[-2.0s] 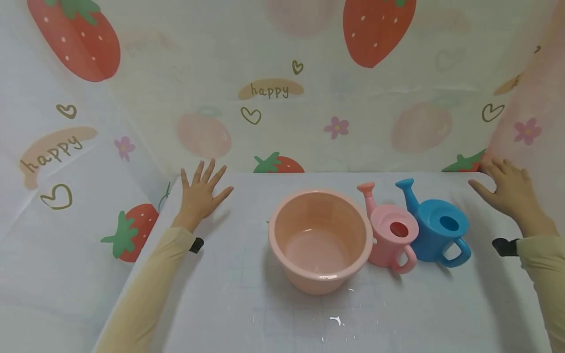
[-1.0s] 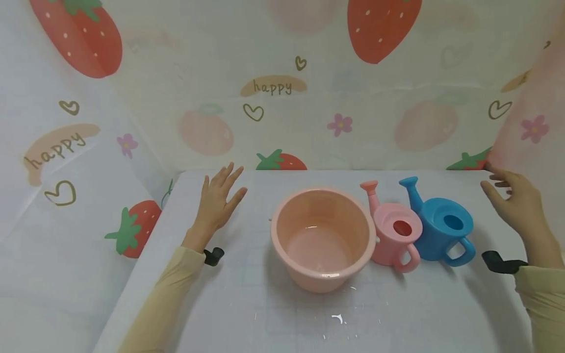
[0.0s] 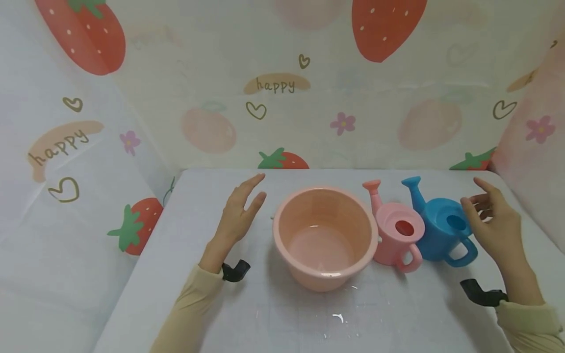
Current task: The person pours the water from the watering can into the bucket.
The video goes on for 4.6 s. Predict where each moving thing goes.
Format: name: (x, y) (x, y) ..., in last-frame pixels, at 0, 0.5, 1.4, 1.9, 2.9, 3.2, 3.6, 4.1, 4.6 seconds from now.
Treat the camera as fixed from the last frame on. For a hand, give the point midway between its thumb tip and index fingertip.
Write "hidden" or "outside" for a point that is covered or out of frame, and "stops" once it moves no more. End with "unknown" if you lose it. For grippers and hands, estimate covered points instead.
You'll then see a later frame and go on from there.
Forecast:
pink watering can: (396, 233) (396, 233) (396, 233) (396, 233) (397, 233) (398, 234) (400, 233) (410, 226) (415, 218)
left hand: (263, 184) (278, 193) (288, 202) stops
right hand: (453, 189) (439, 205) (410, 234) (400, 246) (395, 244) (397, 243) (404, 244) (421, 239) (428, 229)

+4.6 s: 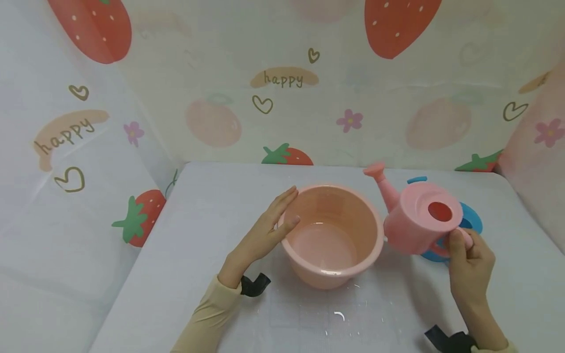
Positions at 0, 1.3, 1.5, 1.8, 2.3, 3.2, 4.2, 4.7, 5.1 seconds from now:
pink watering can: (421, 219) (434, 225) (433, 228) (431, 230) (433, 231) (432, 229) stops
right hand: (434, 230) (457, 221) (455, 221) (453, 223) (453, 222) (451, 216) stops

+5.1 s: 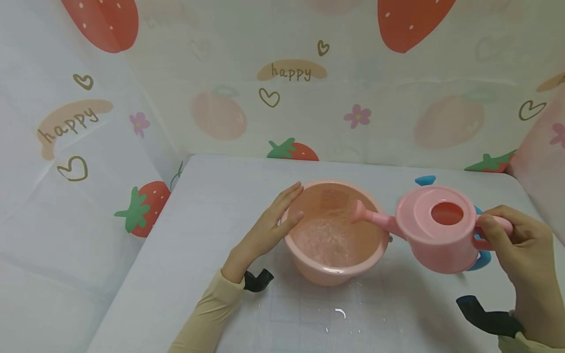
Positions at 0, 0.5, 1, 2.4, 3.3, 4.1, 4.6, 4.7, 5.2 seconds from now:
pink watering can: (439, 228) (439, 229) (440, 228) (440, 228) (439, 231) (440, 234) (439, 235) (439, 236) (439, 240)

